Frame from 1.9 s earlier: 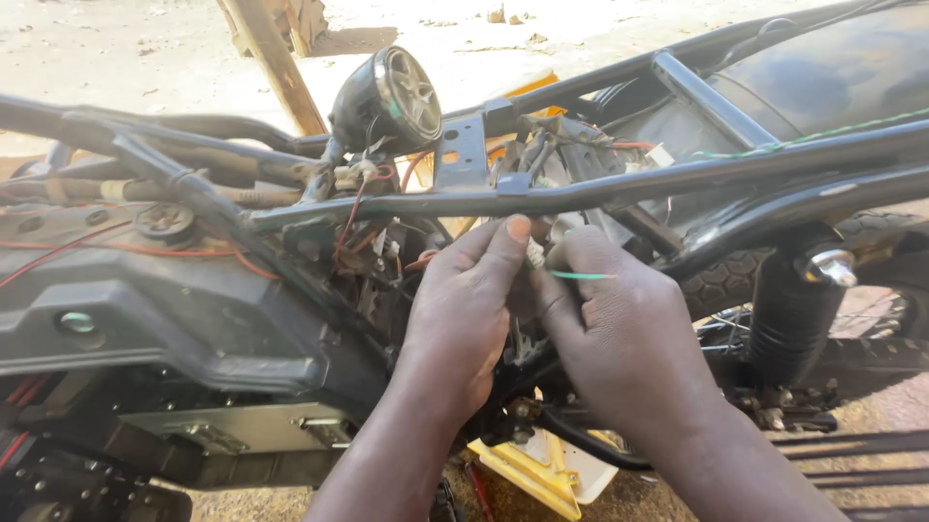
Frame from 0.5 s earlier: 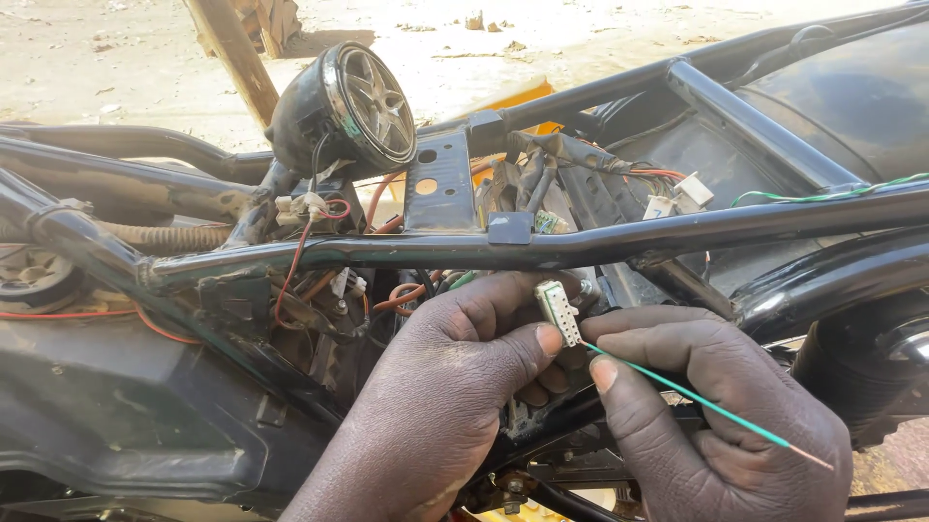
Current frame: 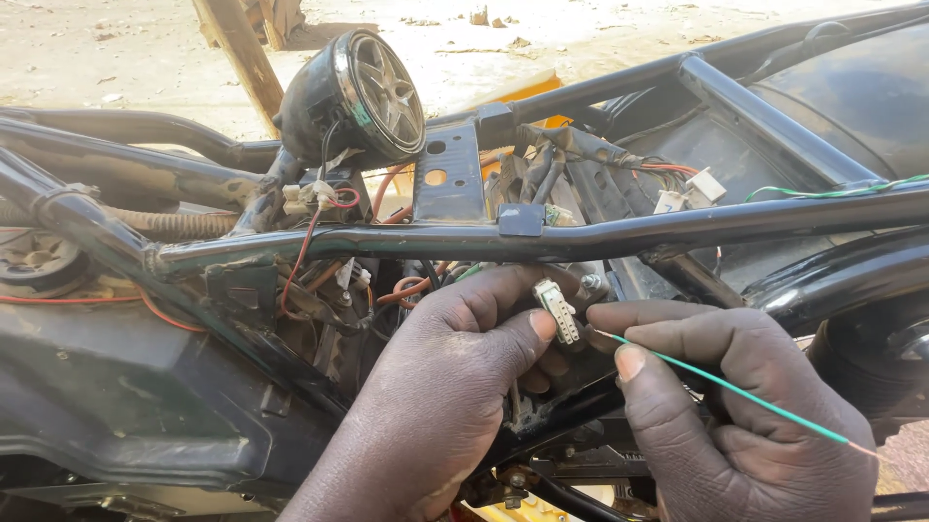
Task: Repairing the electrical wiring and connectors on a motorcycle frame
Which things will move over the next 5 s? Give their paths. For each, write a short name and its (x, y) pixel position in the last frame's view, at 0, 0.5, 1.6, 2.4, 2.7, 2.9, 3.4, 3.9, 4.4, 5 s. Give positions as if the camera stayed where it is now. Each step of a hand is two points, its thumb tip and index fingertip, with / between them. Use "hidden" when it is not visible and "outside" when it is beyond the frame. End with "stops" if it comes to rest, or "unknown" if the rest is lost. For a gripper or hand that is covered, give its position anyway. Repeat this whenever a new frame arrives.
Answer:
short green wire with stripped ends: (743, 391) (713, 399) (676, 412) (701, 402) (697, 400) (696, 397) (698, 401) (714, 398) (695, 403) (689, 405)
left hand: (564, 327)/(600, 289) (564, 322)/(601, 286) (556, 328)/(596, 287) (562, 336)/(604, 298) (565, 333)/(603, 286) (563, 332)/(600, 286) (559, 332)/(599, 294) (546, 331)/(585, 297) (552, 334)/(590, 296) (552, 336)/(584, 301)
right hand: (630, 346)/(616, 342) (609, 353)/(599, 345) (593, 355)/(587, 348) (593, 351)/(590, 359) (590, 352)/(584, 347) (591, 353)/(584, 354) (595, 354)/(592, 352) (607, 349)/(599, 341) (600, 351)/(591, 346) (596, 349)/(591, 347)

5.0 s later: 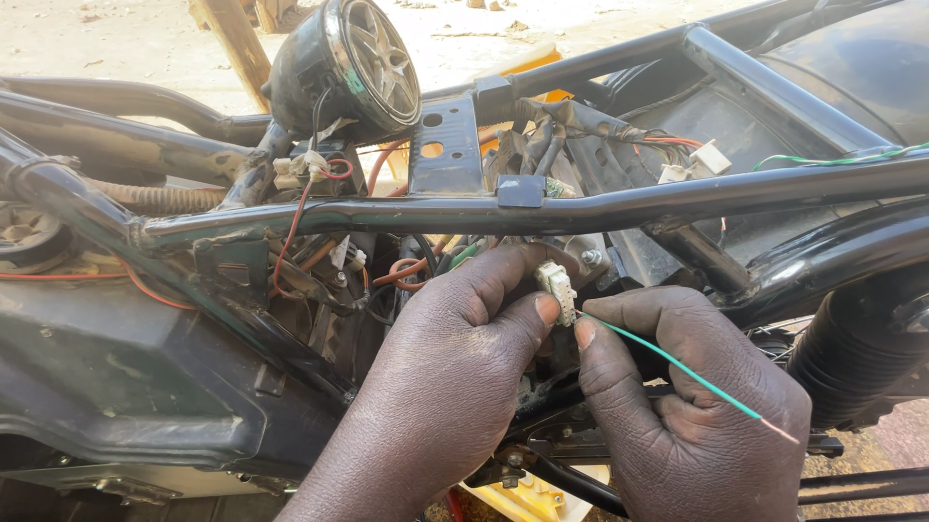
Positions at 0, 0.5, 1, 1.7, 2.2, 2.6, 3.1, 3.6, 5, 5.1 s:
short green wire with stripped ends: (691, 373) (682, 379) (694, 381) (690, 380) (694, 382) (714, 373) (701, 376) (709, 371) (689, 394) (695, 393)
left hand: (551, 306)/(583, 272) (552, 309)/(590, 265) (554, 310)/(595, 262) (562, 308)/(601, 265) (559, 315)/(597, 263) stops
right hand: (596, 318)/(590, 317) (589, 317)/(585, 328) (592, 323)/(589, 317) (587, 330)/(590, 321) (594, 325)/(587, 333) (609, 315)/(608, 305) (599, 318)/(594, 309) (603, 316)/(602, 305) (597, 322)/(594, 309) (594, 320)/(595, 313)

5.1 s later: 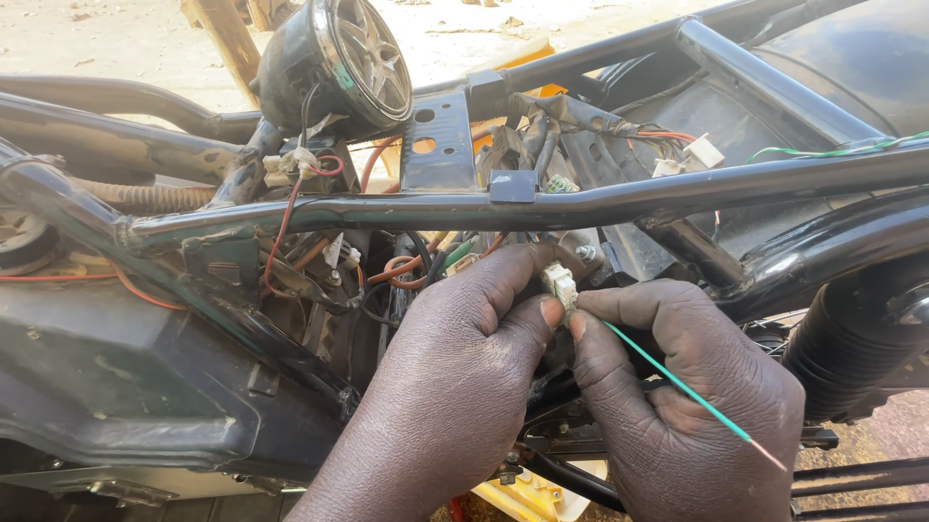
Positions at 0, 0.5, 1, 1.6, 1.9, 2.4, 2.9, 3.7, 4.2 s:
right hand: (584, 314)/(585, 307) (582, 323)/(597, 296) (591, 317)/(592, 320) (589, 326)/(595, 301) (592, 317)/(587, 329) (591, 320)/(594, 311) (601, 317)/(611, 306) (591, 317)/(594, 316) (593, 312)/(591, 327)

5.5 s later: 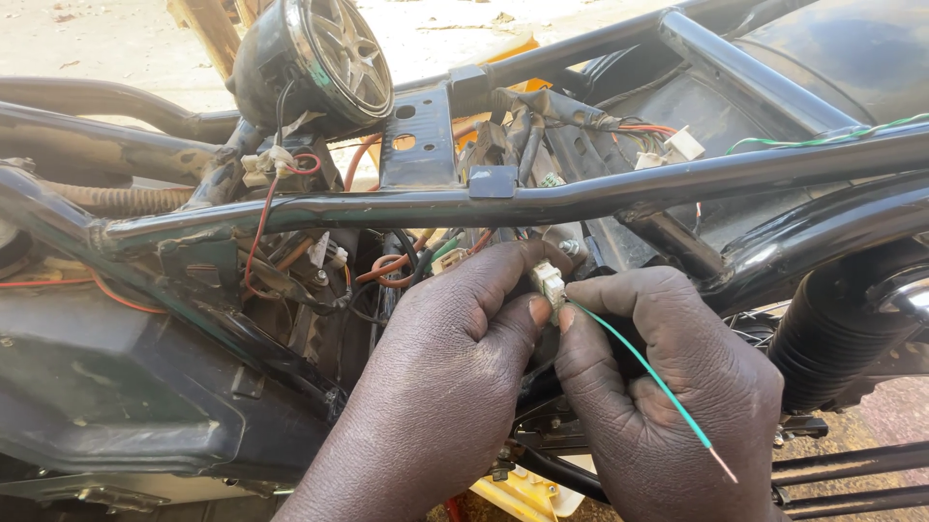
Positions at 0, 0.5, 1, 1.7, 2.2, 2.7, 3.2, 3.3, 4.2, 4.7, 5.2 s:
short green wire with stripped ends: (659, 380) (679, 371) (674, 364) (691, 355) (682, 354) (684, 363) (673, 379) (671, 381) (667, 376) (672, 377) (700, 388)
right hand: (578, 311)/(577, 308) (581, 306)/(579, 318) (577, 310)/(565, 314) (587, 306)/(583, 300) (583, 300)/(577, 301) (583, 303)/(578, 313) (571, 312)/(587, 281) (578, 308)/(579, 292) (582, 308)/(585, 315) (584, 308)/(584, 323) (591, 312)/(590, 311)

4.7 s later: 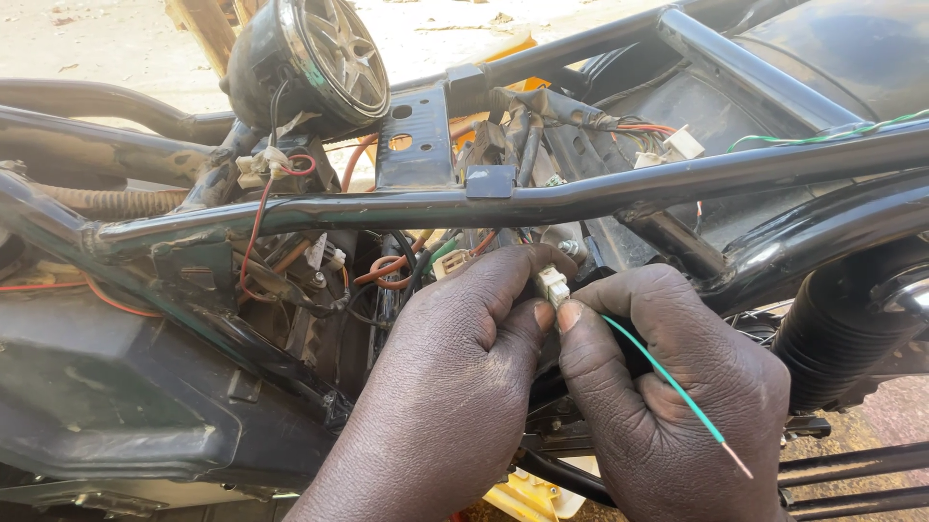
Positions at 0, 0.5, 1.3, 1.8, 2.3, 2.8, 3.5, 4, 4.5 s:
short green wire with stripped ends: (672, 380) (701, 391) (691, 379) (680, 373) (673, 377) (668, 390) (668, 388) (681, 385) (683, 384)
left hand: (546, 308)/(585, 264) (546, 308)/(585, 262) (547, 305)/(583, 264) (546, 306)/(584, 268) (543, 306)/(583, 260) (538, 313)/(577, 256) (538, 318)/(574, 269) (540, 318)/(553, 317) (541, 316)/(568, 290)
right hand: (583, 310)/(582, 325) (589, 315)/(588, 313) (584, 314)/(588, 322) (577, 309)/(583, 317) (566, 318)/(587, 310) (576, 317)/(587, 313) (570, 321)/(592, 307) (577, 314)/(590, 325) (581, 314)/(592, 323)

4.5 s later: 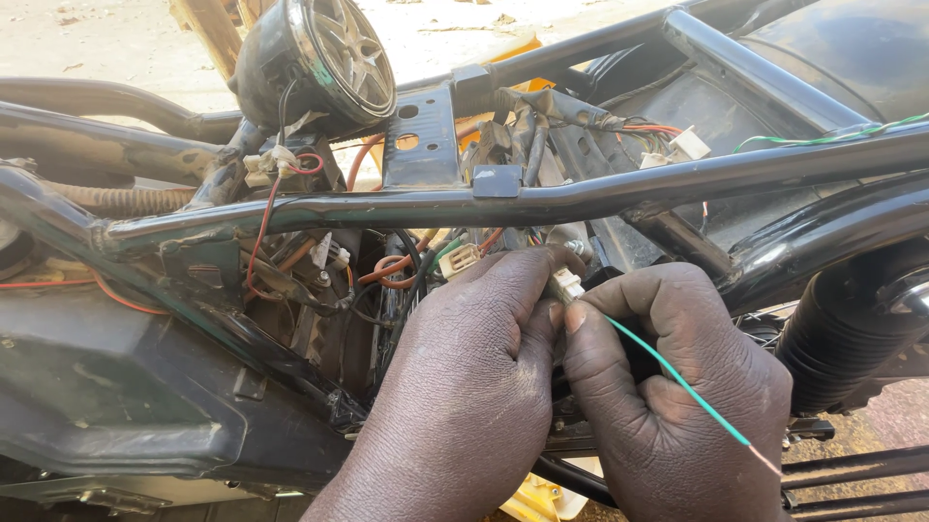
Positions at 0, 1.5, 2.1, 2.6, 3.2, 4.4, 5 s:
white multi-pin connector: (568, 284) (549, 288) (548, 292) (548, 288) stops
short green wire with stripped ends: (687, 386) (670, 369) (710, 391) (691, 373) (671, 377) (691, 358) (670, 373)
left hand: (546, 317)/(572, 291) (540, 306)/(577, 277) (544, 307)/(581, 265) (547, 305)/(587, 265) (544, 310)/(582, 273) (545, 307)/(582, 265) (542, 309)/(582, 261)
right hand: (585, 315)/(595, 325) (574, 310)/(574, 316) (589, 309)/(584, 316) (578, 305)/(574, 311) (573, 309)/(570, 312) (581, 309)/(576, 320) (562, 322)/(577, 307)

